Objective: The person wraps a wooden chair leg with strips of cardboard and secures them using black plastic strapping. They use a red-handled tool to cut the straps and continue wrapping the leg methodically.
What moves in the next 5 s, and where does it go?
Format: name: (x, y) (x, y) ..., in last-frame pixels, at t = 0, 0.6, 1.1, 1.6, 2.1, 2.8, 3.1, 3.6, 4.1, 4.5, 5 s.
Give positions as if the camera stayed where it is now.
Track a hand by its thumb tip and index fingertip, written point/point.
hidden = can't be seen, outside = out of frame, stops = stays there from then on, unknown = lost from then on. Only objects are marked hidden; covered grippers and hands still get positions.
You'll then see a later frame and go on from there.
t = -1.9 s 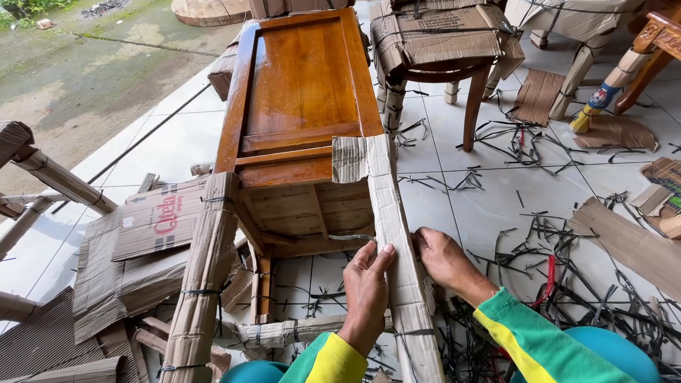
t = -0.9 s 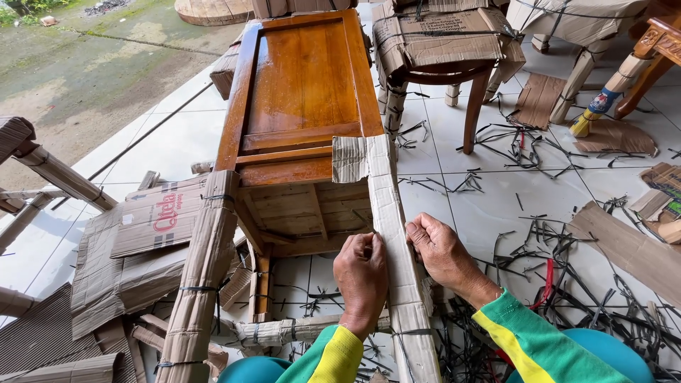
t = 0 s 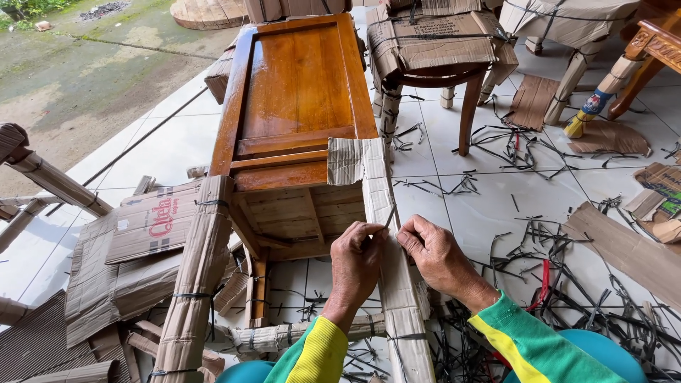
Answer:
black plastic strap: (388, 220) (389, 230) (386, 223) (389, 224) (387, 226) (382, 235) (382, 238) (385, 233) (368, 238) (362, 247) (377, 239)
left hand: (382, 231)/(385, 234) (396, 237)/(398, 233) (391, 224)/(392, 230) (386, 224)/(388, 227) (383, 221)/(388, 224) (376, 242)/(362, 214) (378, 250)/(380, 233) (378, 238)/(381, 237) (360, 241)/(365, 249) (367, 243)/(370, 247) (357, 236)/(360, 242)
right hand: (402, 231)/(403, 245) (392, 217)/(400, 229) (400, 222)/(401, 227) (398, 231)/(400, 233) (393, 230)/(389, 223) (391, 231)/(389, 237) (391, 228)/(393, 237) (390, 227)/(395, 232) (368, 231)/(376, 236) (359, 244)/(371, 249) (390, 230)/(398, 238)

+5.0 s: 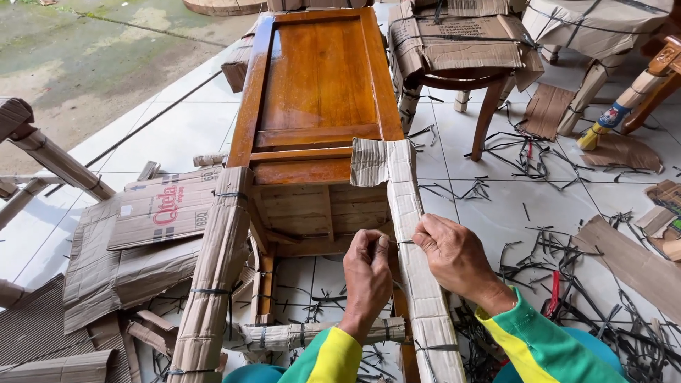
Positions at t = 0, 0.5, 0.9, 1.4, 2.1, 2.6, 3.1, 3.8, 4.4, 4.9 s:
left hand: (382, 238)/(385, 245) (390, 235)/(394, 242) (396, 231)/(403, 243) (398, 228)/(400, 236) (393, 231)/(394, 238) (400, 233)/(399, 239) (403, 238)/(403, 237) (403, 239)/(403, 238) (396, 235)/(395, 237) (395, 234)/(392, 237)
right hand: (417, 234)/(425, 243) (403, 233)/(414, 248) (417, 228)/(423, 242) (412, 229)/(420, 246) (417, 228)/(427, 243) (407, 226)/(413, 240) (411, 220)/(413, 237) (413, 225)/(401, 225) (409, 228)/(410, 234) (398, 229)/(400, 232)

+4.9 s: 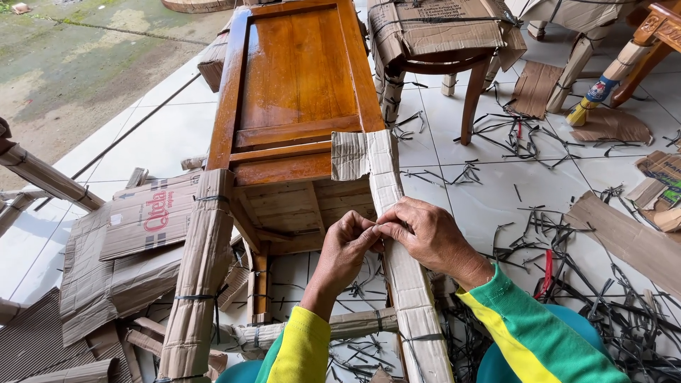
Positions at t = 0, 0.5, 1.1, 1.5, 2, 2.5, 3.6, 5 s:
left hand: (379, 227)/(377, 230) (379, 225)/(373, 230) (382, 231)/(358, 224) stops
right hand: (379, 223)/(382, 226) (385, 223)/(392, 227) (388, 225)/(392, 233) (389, 227)/(393, 234) (382, 232)/(384, 230) (385, 221)/(392, 227) (374, 226)/(367, 226) (389, 234)/(397, 240)

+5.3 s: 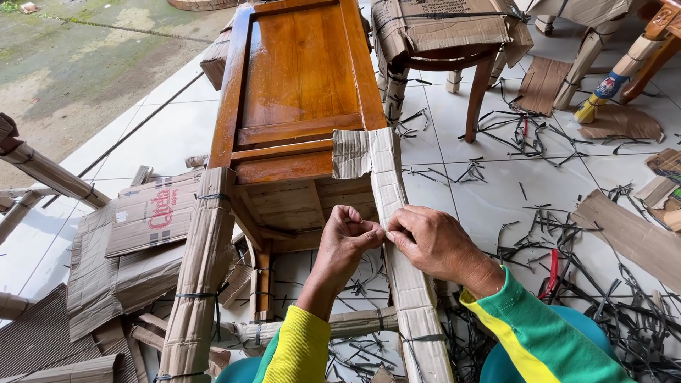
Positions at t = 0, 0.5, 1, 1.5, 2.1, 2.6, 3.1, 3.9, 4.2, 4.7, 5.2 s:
black plastic strap: (385, 233) (385, 230) (386, 231) (386, 227) (385, 228) (390, 232) (381, 234) (387, 233) (391, 236) (400, 233) (405, 234)
red-handled cutter knife: hidden hidden hidden hidden hidden hidden hidden hidden hidden (521, 351) (504, 353)
left hand: (383, 231)/(360, 218) (379, 234)/(378, 229) (381, 235)/(380, 243) (382, 234)/(380, 243) (383, 234)/(379, 243) (374, 244)/(367, 248) (373, 240)/(378, 235) (374, 245)/(379, 241) (379, 243)/(386, 221) (391, 231)/(383, 226) (398, 229)/(386, 230)
right hand: (390, 233)/(397, 238) (392, 224)/(393, 231) (392, 219)/(376, 211) (386, 222)/(385, 225) (384, 220)/(381, 224) (400, 220)/(401, 225) (382, 232)/(391, 227) (391, 223)/(397, 228) (394, 232)/(399, 238) (493, 300)/(497, 305) (510, 363)/(514, 358)

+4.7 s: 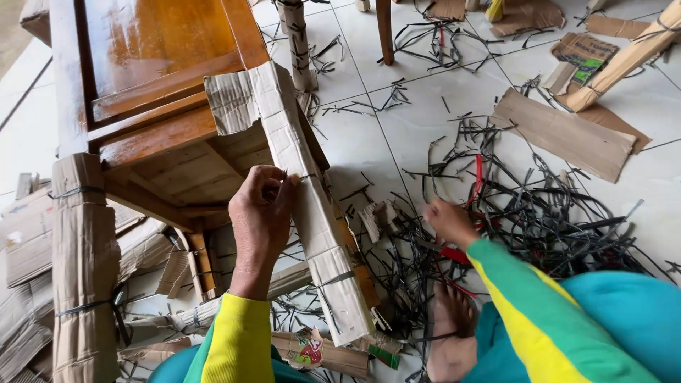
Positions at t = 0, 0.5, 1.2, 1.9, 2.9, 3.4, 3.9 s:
black plastic strap: (301, 178) (302, 177) (294, 181) (279, 187) (298, 175) stops
red-handled cutter knife: (455, 255) (445, 260) (421, 155) (301, 192) (433, 211) (462, 231) (472, 244)
left hand: (294, 178)/(285, 174) (296, 174)/(285, 179) (275, 184)/(271, 192) (270, 183)/(270, 191) (235, 216)/(235, 212) (295, 231)/(292, 217) (300, 228)/(298, 218)
right hand: (426, 217)/(431, 220) (452, 267)/(456, 261) (437, 177)/(429, 137) (347, 197)/(330, 172) (434, 224)/(442, 222) (466, 249)/(476, 244) (421, 227)/(423, 229)

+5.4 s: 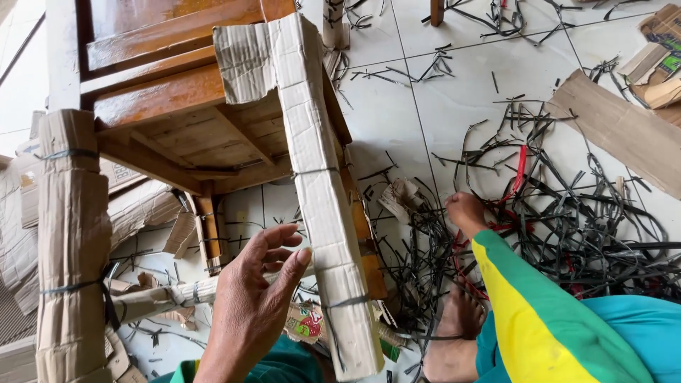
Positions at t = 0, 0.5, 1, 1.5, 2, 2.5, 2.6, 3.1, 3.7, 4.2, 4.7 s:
short black strap scrap: (451, 196) (435, 152) (415, 58) (389, 160) hidden hidden hidden hidden hidden hidden hidden
black plastic strap piece: hidden hidden hidden hidden (287, 205) (287, 205) (287, 205) (287, 205) (282, 209) (303, 304) hidden
left hand: (306, 251)/(301, 232) (289, 232)/(284, 216) (297, 208)/(307, 189) (123, 264)/(94, 227) (37, 326)/(31, 299) (85, 310)/(60, 291) (100, 305)/(76, 287) (111, 292)/(81, 272) (111, 291)/(88, 269) (109, 290)/(97, 270) (199, 322)/(221, 291)
right hand: (449, 203)/(445, 207) (434, 168)/(435, 170) (423, 86)/(424, 91) (407, 171)/(406, 168) (377, 245)/(389, 246) (301, 270)/(287, 266) (299, 251)/(290, 240) (304, 248)/(292, 232) (304, 275)/(299, 277) (337, 317)/(335, 325) unknown

